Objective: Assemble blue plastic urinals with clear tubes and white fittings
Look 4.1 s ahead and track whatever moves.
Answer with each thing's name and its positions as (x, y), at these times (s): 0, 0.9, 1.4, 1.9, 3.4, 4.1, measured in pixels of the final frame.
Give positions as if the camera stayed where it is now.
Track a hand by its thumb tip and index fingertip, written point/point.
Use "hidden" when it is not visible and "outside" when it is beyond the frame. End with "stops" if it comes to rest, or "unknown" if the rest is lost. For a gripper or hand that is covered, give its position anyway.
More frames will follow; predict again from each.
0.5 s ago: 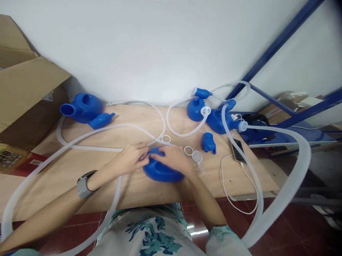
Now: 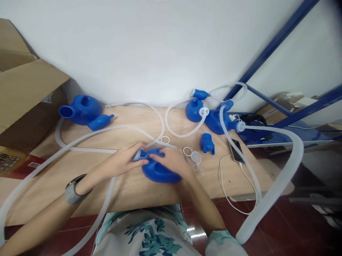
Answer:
blue urinal bottle: (160, 168) (160, 166) (157, 160) (156, 155) stops
clear corrugated tube with cap: (19, 190) (32, 179) (14, 195) (28, 183) (44, 163) (34, 165)
small blue urinal receiver with handle: (207, 144) (207, 144) (207, 144) (207, 144) (206, 142) (180, 108)
left hand: (146, 160)/(146, 152) (141, 159)/(137, 155) (139, 150)/(143, 145) (156, 134)/(160, 117) (157, 132)/(157, 132) (149, 123)/(151, 120)
right hand: (149, 155)/(159, 159) (157, 166)/(160, 156) (167, 141)/(166, 140) (185, 134)/(182, 131) (203, 138)/(208, 133) (186, 113)/(203, 96)

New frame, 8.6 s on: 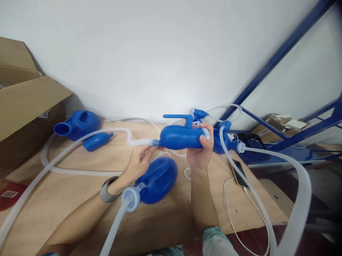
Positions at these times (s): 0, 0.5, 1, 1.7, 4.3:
blue urinal bottle: (157, 181) (157, 181) (157, 181) (157, 181) (183, 147)
clear corrugated tube with cap: (22, 199) (28, 198) (24, 199) (25, 199) (123, 138)
small blue urinal receiver with handle: (182, 137) (187, 137) (186, 135) (162, 126) (213, 134)
left hand: (158, 144)/(163, 149) (163, 145)/(164, 156) (160, 146)/(159, 151) (153, 144)/(154, 139) (152, 119)/(153, 108)
right hand: (200, 135)/(201, 127) (203, 138)/(204, 124) (201, 134)/(204, 125) (189, 178)/(189, 170) (198, 140)/(201, 133)

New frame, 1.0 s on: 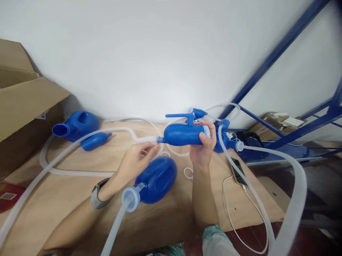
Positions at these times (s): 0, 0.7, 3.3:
blue urinal bottle: (157, 180) (157, 180) (182, 146)
clear corrugated tube with cap: (22, 200) (24, 200) (122, 138)
small blue urinal receiver with handle: (184, 134) (161, 126) (211, 132)
left hand: (159, 146)/(158, 150) (151, 144)/(153, 139) (150, 119)/(151, 107)
right hand: (199, 133)/(202, 123) (188, 177)/(188, 168) (196, 139)/(200, 132)

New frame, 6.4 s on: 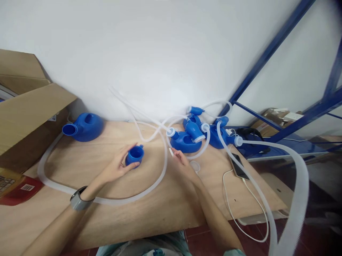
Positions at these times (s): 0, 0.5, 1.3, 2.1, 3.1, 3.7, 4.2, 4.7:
small blue urinal receiver with handle: (135, 156) (155, 152) (159, 155) (161, 178) (136, 154) (154, 156) stops
blue urinal bottle: (87, 127) (87, 127) (87, 127) (87, 127) (87, 127) (95, 122) (118, 135) (127, 154)
white plastic ring: (172, 151) (158, 151) (177, 154) (179, 178) (146, 150) (144, 145) (144, 145) hidden
white plastic ring: (185, 165) (185, 165) (185, 165) (185, 165) (183, 165) (185, 164) (179, 158) (148, 148)
left hand: (138, 160)/(137, 142) (155, 158)/(151, 132) (153, 166)/(150, 141) unknown
right hand: (173, 155)/(172, 158) (160, 160)/(153, 143) (169, 156)/(168, 143) (176, 171)/(162, 150) (183, 167)/(180, 165) (189, 162)/(182, 157) (177, 164)/(176, 151) (147, 154)/(143, 141)

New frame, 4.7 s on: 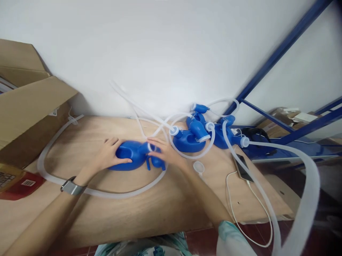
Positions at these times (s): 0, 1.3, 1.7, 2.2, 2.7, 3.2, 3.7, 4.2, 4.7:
small blue urinal receiver with handle: (157, 161) (157, 161) (157, 161) (157, 161) (157, 161) (157, 161) (157, 158) (151, 143) (152, 140)
blue urinal bottle: (128, 155) (127, 154) (128, 154) (130, 153) (129, 153) (128, 152) (117, 147) (112, 148) (112, 148)
white plastic ring: hidden hidden hidden hidden hidden hidden (156, 145) (154, 133) (165, 141)
white plastic ring: (151, 147) hidden (149, 145) (152, 142) (152, 141) (152, 141) (141, 132) stops
clear plastic lid with strap: (199, 168) (199, 168) (199, 168) (198, 167) (180, 154) (159, 136) (162, 138) (168, 142) (169, 140)
left hand: (131, 158)/(125, 142) (131, 150)/(131, 145) (134, 150)/(129, 146) (134, 147)/(128, 142) (133, 146)/(128, 141) (132, 145)/(128, 141) (125, 145)/(124, 141) (151, 151)/(144, 134) (146, 153)/(138, 127)
right hand: (149, 153)/(145, 140) (145, 169)/(132, 168) (140, 141)/(138, 130) (196, 169)/(197, 163) (175, 157)/(180, 148) (157, 137)/(155, 131) (150, 152)/(151, 144) (160, 140)/(157, 132) (169, 138)/(157, 127)

